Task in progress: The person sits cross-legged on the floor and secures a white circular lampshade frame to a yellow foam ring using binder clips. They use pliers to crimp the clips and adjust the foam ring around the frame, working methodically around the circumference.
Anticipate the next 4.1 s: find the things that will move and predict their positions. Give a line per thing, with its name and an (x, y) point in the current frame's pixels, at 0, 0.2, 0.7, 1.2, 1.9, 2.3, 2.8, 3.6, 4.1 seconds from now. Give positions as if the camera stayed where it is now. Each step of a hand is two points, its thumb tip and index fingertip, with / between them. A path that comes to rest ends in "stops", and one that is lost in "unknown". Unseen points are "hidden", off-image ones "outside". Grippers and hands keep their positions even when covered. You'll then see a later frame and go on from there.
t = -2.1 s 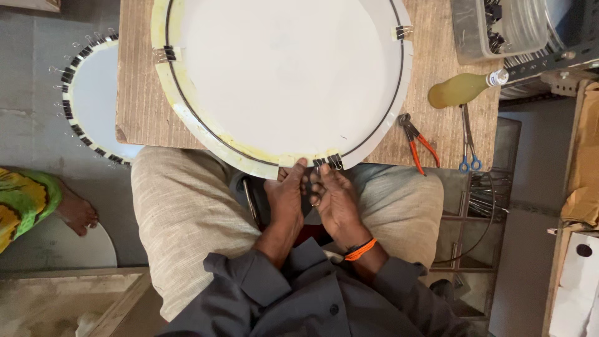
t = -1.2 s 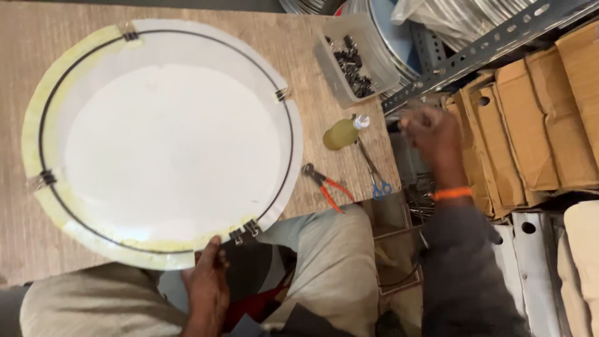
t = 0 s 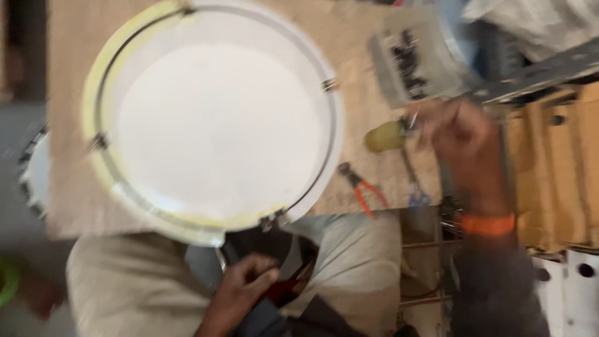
white round sheet with black ring and yellow edge: (215, 114) (215, 114) (215, 114) (228, 134) (222, 133) (228, 134) (228, 130) (239, 133) (239, 133)
black binder clip: (408, 124) (298, 264) (288, 297) (280, 244) (282, 225) (282, 225) (278, 226) (274, 232) (274, 232)
left hand: (274, 272)/(273, 267) (288, 281)/(284, 274) (281, 312)/(272, 315) (252, 229)/(253, 235) (261, 235)/(262, 235) (255, 233)/(254, 235) (255, 232)/(255, 235) (221, 262)/(233, 258) (196, 270)/(205, 296)
right hand: (427, 133)/(423, 131) (308, 267)/(310, 259) (294, 314)/(292, 302) (282, 251)/(281, 259) (281, 237)/(279, 243) (279, 238)/(276, 245) (277, 236)/(275, 244) (342, 268)/(344, 258) (354, 286)/(346, 288)

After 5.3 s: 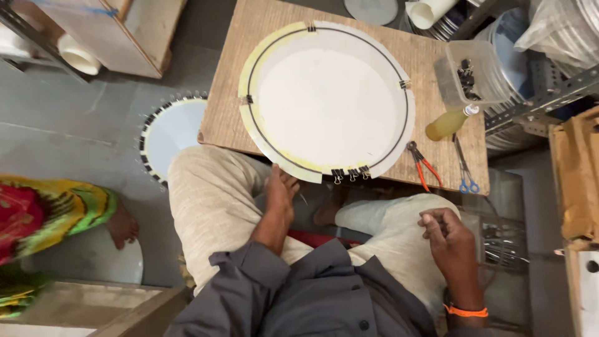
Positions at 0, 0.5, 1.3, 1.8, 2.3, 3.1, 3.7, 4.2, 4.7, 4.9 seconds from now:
white round sheet with black ring and yellow edge: (327, 99) (321, 102) (332, 72) (328, 58) (333, 72) (335, 66) (335, 35) (339, 20) (334, 23) (332, 17)
black binder clip: (338, 173) (338, 173) (343, 158) (355, 136) (363, 146) hidden hidden hidden hidden hidden
left hand: (274, 166)/(287, 167) (272, 162)/(289, 161) (282, 129)/(297, 132) (273, 112)/(305, 105) (275, 116)/(304, 107) (280, 119)/(306, 114) (306, 115)/(313, 107) (342, 105)/(348, 99) (286, 50)/(269, 17) (279, 33)/(271, 0)
right hand: (425, 217)/(424, 216) (399, 189)/(403, 182) (428, 152)/(435, 134) (384, 167)/(383, 162) (335, 155)/(339, 137) (334, 146)/(340, 137) (367, 59)/(369, 58) (370, 36)/(369, 33) (358, 43)/(361, 43) (361, 43)/(360, 42)

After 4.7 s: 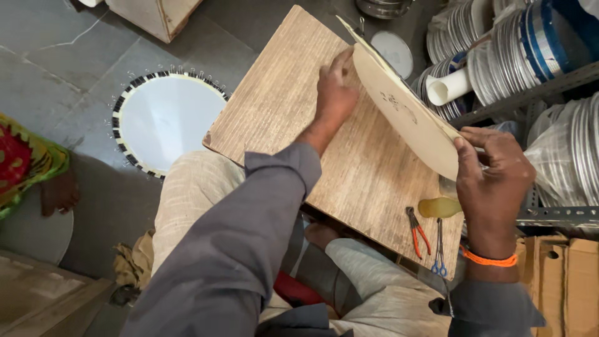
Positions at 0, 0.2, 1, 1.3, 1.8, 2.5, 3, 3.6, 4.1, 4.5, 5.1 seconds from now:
white round sheet with black ring and yellow edge: (407, 84) (409, 76) (397, 72) (382, 90) (400, 89) (452, 92) (445, 89) (456, 94) (446, 92) (452, 87) (404, 84)
thin white round backing sheet: (401, 110) (402, 106) (385, 124) (353, 155) (385, 115) (440, 130) (381, 136) (382, 126) (384, 126) (395, 121) (398, 124)
left hand: (350, 85)/(350, 46) (355, 67)/(368, 35) (357, 134)/(357, 136) (332, 189)/(329, 191) (395, 162)/(407, 143) (402, 90)/(410, 54) (460, 158)/(458, 151) (446, 150)/(446, 150) (445, 158)/(436, 156) (418, 158)/(420, 155) (466, 135)/(474, 133)
right hand: (460, 137)/(463, 138) (462, 138)/(463, 137) (448, 142)/(449, 142) (397, 160)/(400, 157) (447, 152)/(448, 147) (508, 143)/(508, 138) (507, 133)/(507, 133) (505, 142)/(510, 145) (499, 144)/(504, 139) (500, 142)/(504, 143) (559, 137)/outside

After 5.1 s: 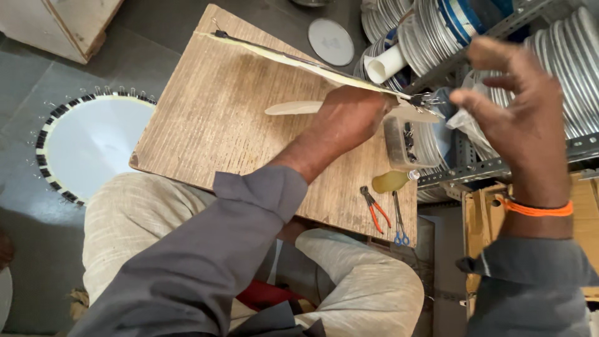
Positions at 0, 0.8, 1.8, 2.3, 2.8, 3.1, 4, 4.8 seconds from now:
white round sheet with black ring and yellow edge: (314, 67) (304, 47) (322, 64) (316, 68) (310, 64) (311, 67) (314, 112) (299, 100)
thin white round backing sheet: (318, 108) (382, 112) (365, 138) (362, 131) (358, 134) (364, 136) (315, 197) hidden
black binder clip: (418, 99) (416, 90) (434, 139) (360, 200) (375, 176) stops
left hand: (381, 105)/(390, 102) (373, 100)/(379, 99) (346, 120)/(369, 118) (348, 122)/(357, 116) (346, 125)/(355, 121) (357, 132)/(363, 123) (295, 200)/(294, 194) (284, 181)/(278, 176)
right hand: (447, 89)/(471, 41) (417, 104)/(429, 90) (442, 149)/(448, 140) (364, 199)/(379, 182) (381, 126)/(391, 109) (381, 119)/(388, 119) (336, 182)/(341, 182) (372, 206)/(376, 197)

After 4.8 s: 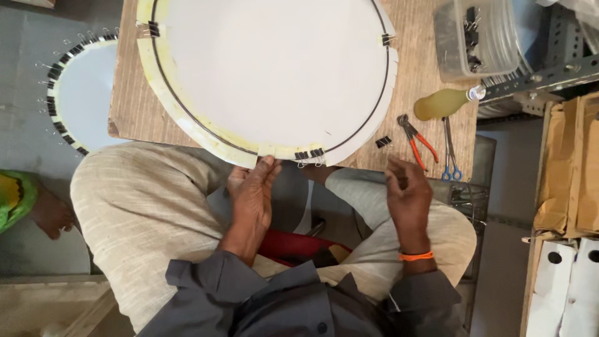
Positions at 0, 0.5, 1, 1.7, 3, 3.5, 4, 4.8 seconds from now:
white round sheet with black ring and yellow edge: (269, 42) (261, 36) (262, 43) (253, 45) (263, 26) (265, 34) (265, 34) (268, 46)
black binder clip: (383, 142) (383, 142) (383, 142) (383, 142) (378, 136) (305, 196) (296, 193) (294, 165)
left hand: (266, 158)/(260, 151) (256, 154)/(252, 152) (257, 153)/(252, 151) (275, 159)/(267, 154) (268, 138)/(261, 148) (281, 157)/(281, 160) (295, 186)/(296, 186) (281, 156)/(276, 157)
right hand: (386, 171)/(390, 158) (390, 149)/(392, 137) (392, 156)/(399, 143) (297, 163)/(299, 166) (386, 138)/(387, 134) (313, 199)/(313, 181) (301, 199)/(295, 193) (301, 175)/(295, 176)

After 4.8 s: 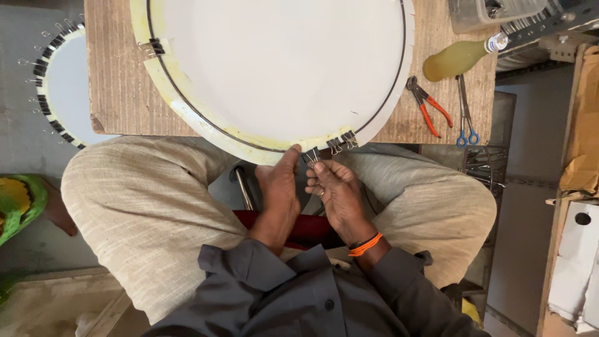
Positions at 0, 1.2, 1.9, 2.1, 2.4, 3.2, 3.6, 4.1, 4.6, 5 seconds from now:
white round sheet with black ring and yellow edge: (276, 28) (281, 25) (264, 37) (267, 37) (268, 29) (261, 34) (265, 36) (250, 31) (253, 37) (255, 38)
black binder clip: (311, 155) (318, 146) (318, 146) hidden hidden hidden hidden hidden hidden hidden
left hand: (297, 147)/(291, 149) (274, 165)/(277, 165) (274, 148)/(275, 145) (276, 150)/(278, 147) (276, 152)/(279, 145) (267, 150)/(274, 145) (279, 143)/(278, 138) (275, 143)/(275, 136) (273, 154)/(266, 143) (274, 154)/(261, 140)
right hand: (319, 166)/(313, 167) (318, 186)/(327, 176) (293, 163)/(294, 161) (295, 155)/(301, 155) (296, 145)/(302, 146) (291, 171)/(295, 162) (291, 161)/(291, 159) (286, 143)/(293, 144) (277, 148)/(291, 135) (273, 151)/(295, 113)

